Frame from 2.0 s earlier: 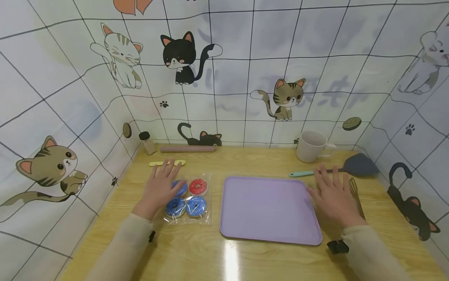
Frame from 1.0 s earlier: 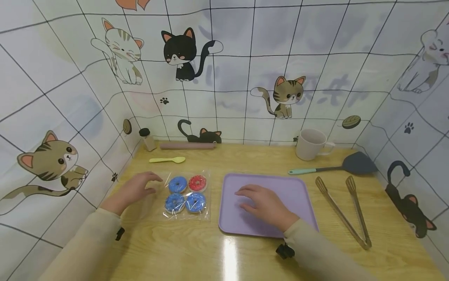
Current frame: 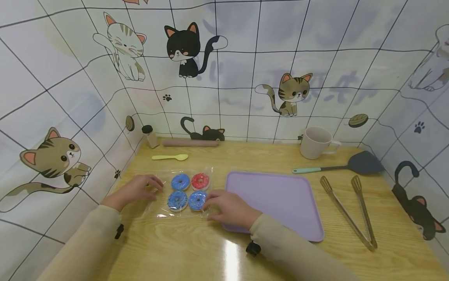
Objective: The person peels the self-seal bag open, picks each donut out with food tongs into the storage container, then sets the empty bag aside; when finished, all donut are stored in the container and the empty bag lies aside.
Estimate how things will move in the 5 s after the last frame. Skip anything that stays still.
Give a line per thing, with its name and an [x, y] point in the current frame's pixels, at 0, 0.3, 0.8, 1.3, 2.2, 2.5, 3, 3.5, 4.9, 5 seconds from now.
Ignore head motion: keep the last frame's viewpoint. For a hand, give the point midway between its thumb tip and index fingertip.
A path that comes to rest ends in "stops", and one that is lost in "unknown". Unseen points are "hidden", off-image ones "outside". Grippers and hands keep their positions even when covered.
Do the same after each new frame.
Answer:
right hand: [207, 215] [207, 216] [208, 216] [212, 216] [220, 215] [221, 214] [212, 203] [211, 203] [220, 201] [221, 201]

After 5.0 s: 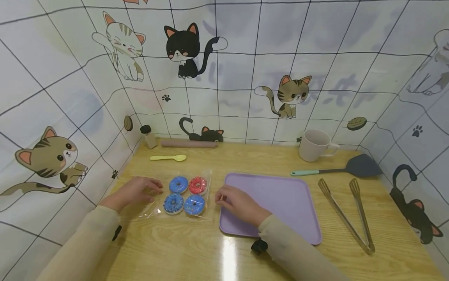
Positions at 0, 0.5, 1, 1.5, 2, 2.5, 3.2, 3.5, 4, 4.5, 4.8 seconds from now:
right hand: [219, 202] [222, 203] [224, 205] [216, 193] [212, 192] [215, 193] [221, 193] [222, 194] [221, 189] [216, 184] [217, 186]

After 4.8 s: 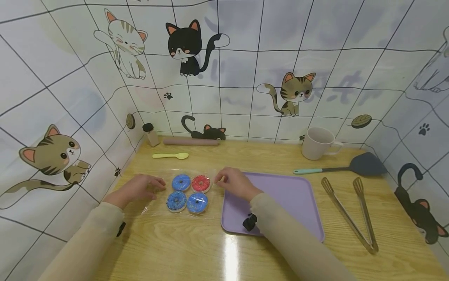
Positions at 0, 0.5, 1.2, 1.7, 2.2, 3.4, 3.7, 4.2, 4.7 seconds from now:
left hand: [163, 194] [163, 194] [165, 193] [172, 187] [183, 186] [183, 183] stops
right hand: [219, 184] [227, 187] [224, 194] [223, 200] [226, 201] [226, 202] [225, 201] [218, 196] [218, 192]

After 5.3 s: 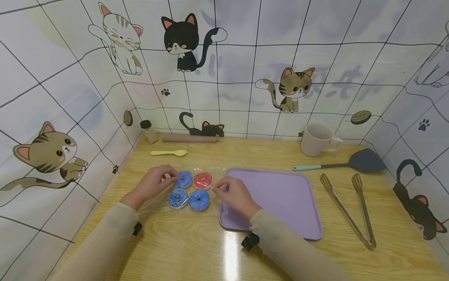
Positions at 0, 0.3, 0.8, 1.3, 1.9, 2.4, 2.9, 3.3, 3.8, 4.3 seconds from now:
right hand: [216, 190] [216, 188] [223, 194] [215, 195] [218, 192] [216, 196] [256, 195] [288, 198] [327, 198] [350, 201]

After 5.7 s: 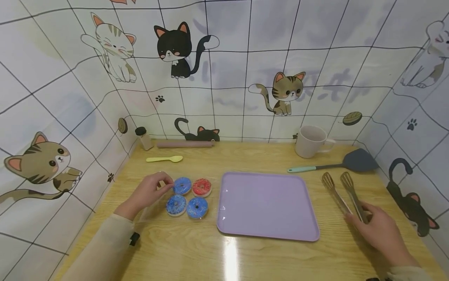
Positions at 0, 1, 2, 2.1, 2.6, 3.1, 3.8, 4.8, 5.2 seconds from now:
metal food tongs: [351, 205] [287, 198] [234, 196] [232, 196] [233, 195] [229, 194] [238, 197] [277, 202] [304, 203]
red frosted donut: [202, 187] [202, 187] [202, 187] [202, 187] [202, 187] [199, 186] [206, 187] [239, 184] [262, 185]
right hand: [356, 207] [296, 200] [245, 197] [243, 196] [241, 195] [238, 194] [246, 197] [285, 200] [310, 203]

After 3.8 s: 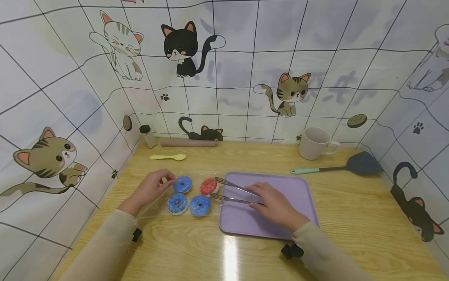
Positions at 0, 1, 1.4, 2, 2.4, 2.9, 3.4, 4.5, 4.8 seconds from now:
metal food tongs: [243, 195] [282, 200] [306, 202] [326, 203] [329, 204] [330, 205] [326, 202] [264, 195] [252, 196]
red frosted donut: [209, 186] [242, 183] [266, 185] [286, 185] [288, 186] stops
right hand: [249, 197] [288, 201] [314, 205] [333, 205] [335, 207] [337, 207] [332, 203] [269, 199] [257, 198]

